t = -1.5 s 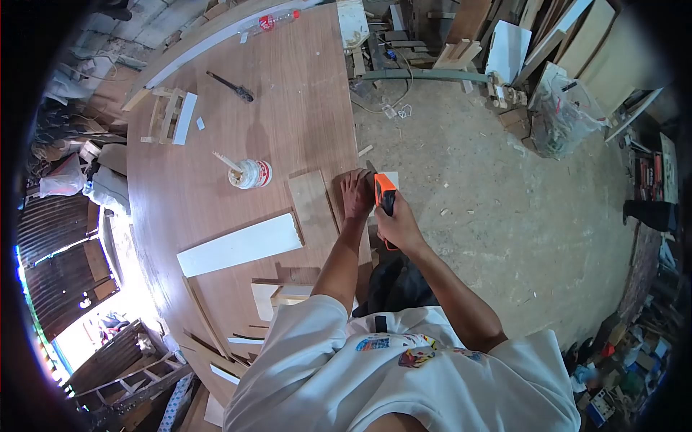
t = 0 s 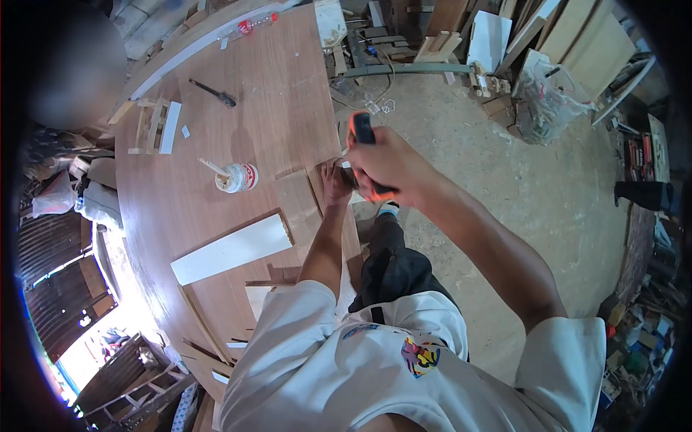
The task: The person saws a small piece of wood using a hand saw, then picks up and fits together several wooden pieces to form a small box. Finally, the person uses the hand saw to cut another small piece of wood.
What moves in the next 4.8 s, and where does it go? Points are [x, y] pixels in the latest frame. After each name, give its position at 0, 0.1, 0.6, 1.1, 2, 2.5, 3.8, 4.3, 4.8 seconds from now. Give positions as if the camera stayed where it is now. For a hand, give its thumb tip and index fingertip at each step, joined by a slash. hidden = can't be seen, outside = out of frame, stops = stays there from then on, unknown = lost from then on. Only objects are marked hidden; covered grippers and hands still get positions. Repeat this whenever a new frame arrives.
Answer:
hand saw with orange and black handle: [361, 146] [360, 137] [357, 170] [364, 178] [353, 171] [359, 169] [354, 159] [360, 172] [354, 163]
small white-faced wooden board: [356, 194] [358, 196] [367, 163] [356, 170] [364, 169] [367, 164] hidden [360, 157] [368, 161]
right hand: [349, 159]/[353, 156] [344, 152]/[350, 149] [347, 175]/[350, 174] [359, 195]/[362, 190] [350, 192]/[352, 186] [356, 189]/[359, 185] [344, 173]/[345, 165] [357, 184]/[357, 182] [346, 173]/[349, 170]

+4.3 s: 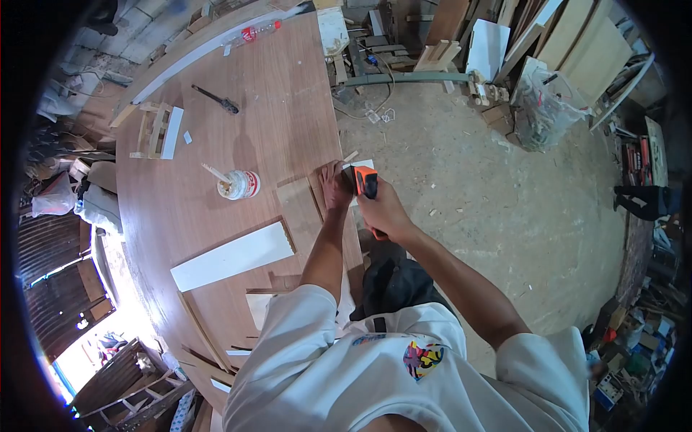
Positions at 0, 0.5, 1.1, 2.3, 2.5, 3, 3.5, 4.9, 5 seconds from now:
hand saw with orange and black handle: [363, 180] [357, 171] [371, 183] [355, 169] [357, 168] [350, 168] [356, 196] [479, 274] [482, 283]
small white-faced wooden board: [362, 165] [370, 170] [360, 194] [371, 172] [370, 168] [365, 165] [362, 181] [354, 187] [354, 186]
left hand: [351, 173]/[346, 163] [351, 175]/[347, 162] [352, 176]/[349, 162] [350, 176]/[347, 162] [351, 174]/[344, 161] [347, 179]/[341, 167] [343, 179]/[338, 165] [352, 211]/[339, 170] [349, 214]/[341, 170]
right hand: [360, 192]/[360, 189] [349, 181]/[352, 178] [368, 199]/[369, 193] [346, 181]/[349, 175] [349, 182]/[352, 177] [335, 167]/[345, 182] [347, 218]/[353, 227] [467, 282]/[464, 291] [473, 283]/[467, 292]

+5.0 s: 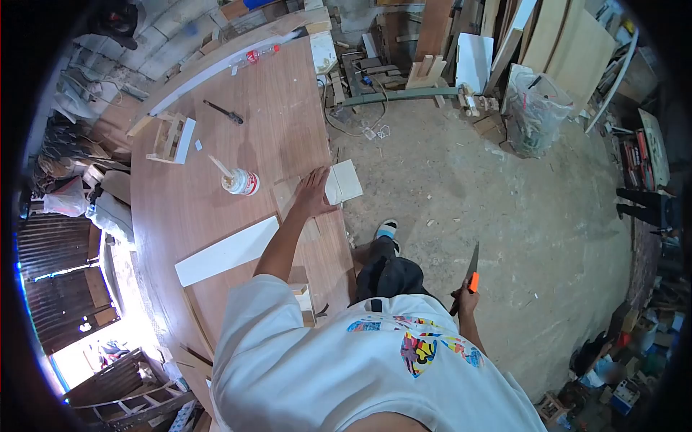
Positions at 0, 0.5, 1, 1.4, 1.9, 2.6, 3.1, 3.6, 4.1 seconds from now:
hand saw with orange and black handle: [474, 276] [463, 277] [453, 275] [448, 275] [441, 270] [392, 203] [356, 199] [340, 197] [339, 178]
left hand: [336, 208]/[328, 168] [341, 209]/[347, 169] [333, 214]/[335, 172] [331, 215]/[327, 175] [329, 180]/[327, 171] [330, 171]/[330, 170] stops
right hand: [464, 278]/[459, 287] [457, 281]/[452, 290] [445, 284]/[444, 291] [442, 284]/[441, 292] [436, 279]/[439, 288] [391, 235]/[396, 228] [357, 246]/[361, 234] [336, 251]/[341, 235] [335, 206]/[339, 199]

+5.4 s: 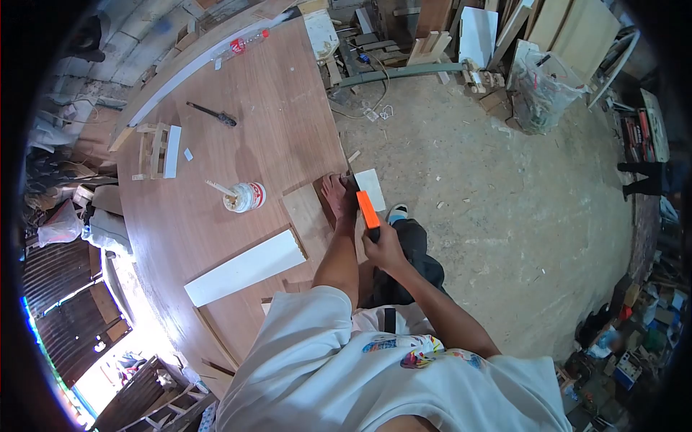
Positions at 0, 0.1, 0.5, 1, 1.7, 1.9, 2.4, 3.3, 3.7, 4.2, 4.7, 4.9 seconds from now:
hand saw with orange and black handle: [363, 200] [363, 199] [366, 209] [372, 227] [374, 229] [362, 197] [372, 224] [368, 200] [376, 208] [365, 202] [375, 217] [365, 194]
right hand: [366, 237]/[367, 219] [364, 237]/[364, 217] [367, 245]/[369, 219] [375, 265]/[373, 248] [375, 261]/[376, 237] [366, 232]/[365, 210] [375, 256]/[373, 240] [369, 236]/[370, 224] [378, 238]/[379, 230] [367, 230]/[367, 220] [375, 251]/[376, 239] [365, 224]/[365, 209]

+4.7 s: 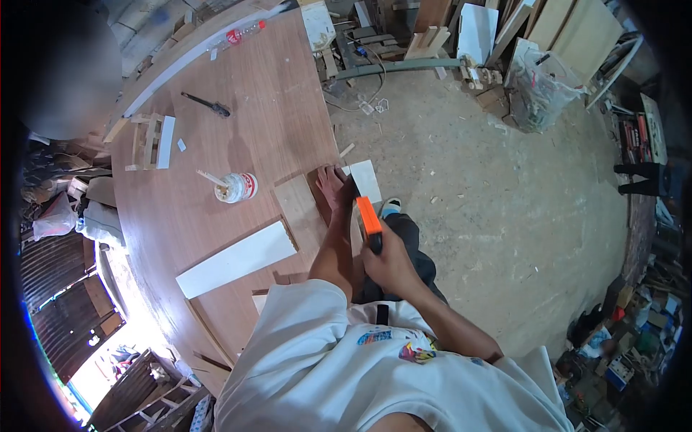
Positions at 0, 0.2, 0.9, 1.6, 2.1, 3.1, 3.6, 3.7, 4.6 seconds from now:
hand saw with orange and black handle: [365, 208] [356, 186] [356, 186] [372, 222] [360, 192] [364, 201] [365, 197] [350, 185] [365, 212]
right hand: [365, 243]/[366, 231] [356, 216]/[356, 201] [359, 223]/[360, 212] [370, 262]/[371, 249] [360, 225]/[362, 212] [364, 231]/[365, 221] [363, 233]/[364, 221] [350, 210]/[350, 196] [367, 242]/[366, 227]

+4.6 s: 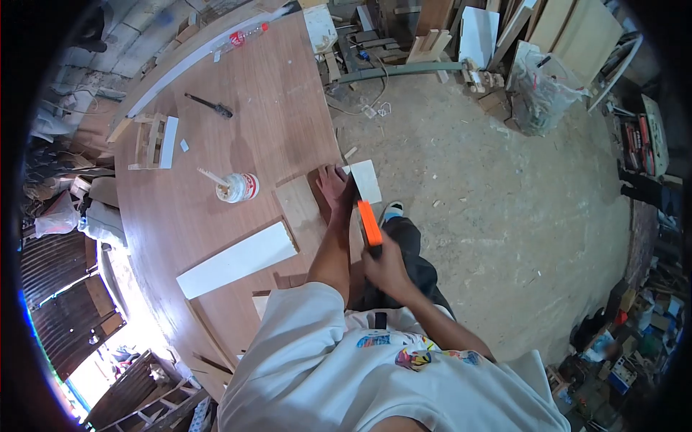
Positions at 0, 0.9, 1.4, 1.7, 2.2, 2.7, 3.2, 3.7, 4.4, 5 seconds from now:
hand saw with orange and black handle: [365, 212] [366, 210] [361, 189] [363, 207] [357, 188] [355, 172] [350, 163] [354, 166] [356, 189] [368, 185]
small white-faced wooden board: [362, 181] [361, 180] [363, 175] [361, 178] [363, 176] [362, 196] [364, 164] [366, 160] [362, 174] [360, 177]
right hand: [367, 242]/[367, 227] [369, 247]/[370, 234] [363, 230]/[361, 215] [365, 243]/[365, 230] [359, 223]/[360, 212] [339, 162]/[344, 167] [342, 170]/[342, 171] [347, 175]/[349, 171] [353, 225]/[358, 222] [369, 212]/[370, 203]

